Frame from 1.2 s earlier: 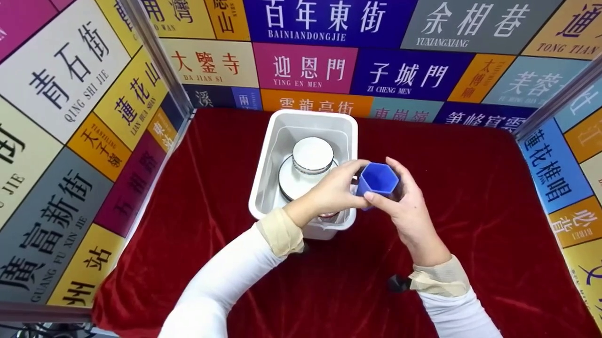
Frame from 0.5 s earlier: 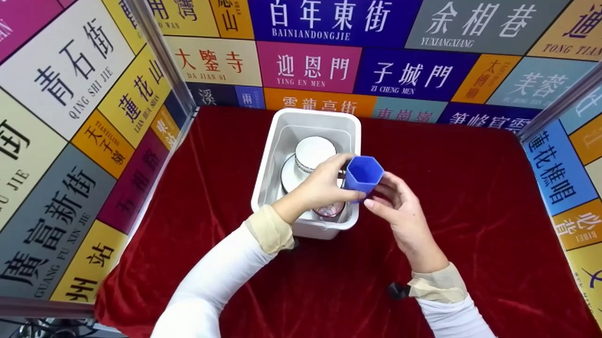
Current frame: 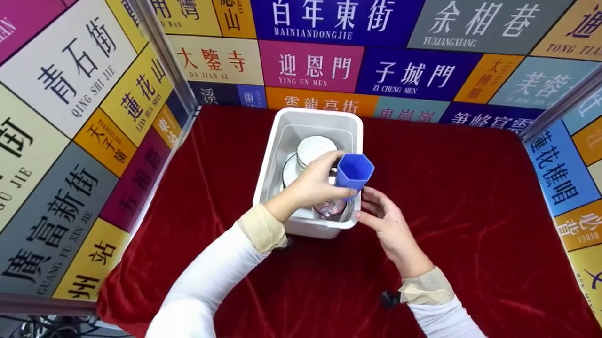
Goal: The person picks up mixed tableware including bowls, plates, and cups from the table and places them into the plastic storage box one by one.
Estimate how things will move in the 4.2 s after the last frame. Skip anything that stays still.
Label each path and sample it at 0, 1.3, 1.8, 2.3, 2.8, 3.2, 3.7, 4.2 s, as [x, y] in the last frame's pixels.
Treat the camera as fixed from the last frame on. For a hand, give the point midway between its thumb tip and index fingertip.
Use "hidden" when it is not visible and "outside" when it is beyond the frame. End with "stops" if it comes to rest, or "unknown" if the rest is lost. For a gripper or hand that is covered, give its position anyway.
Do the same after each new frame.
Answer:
blue hexagonal cup: [354, 173] [334, 179] [333, 186] [334, 192] [332, 196] stops
left hand: [359, 169] [341, 176] [339, 184] [338, 190] stops

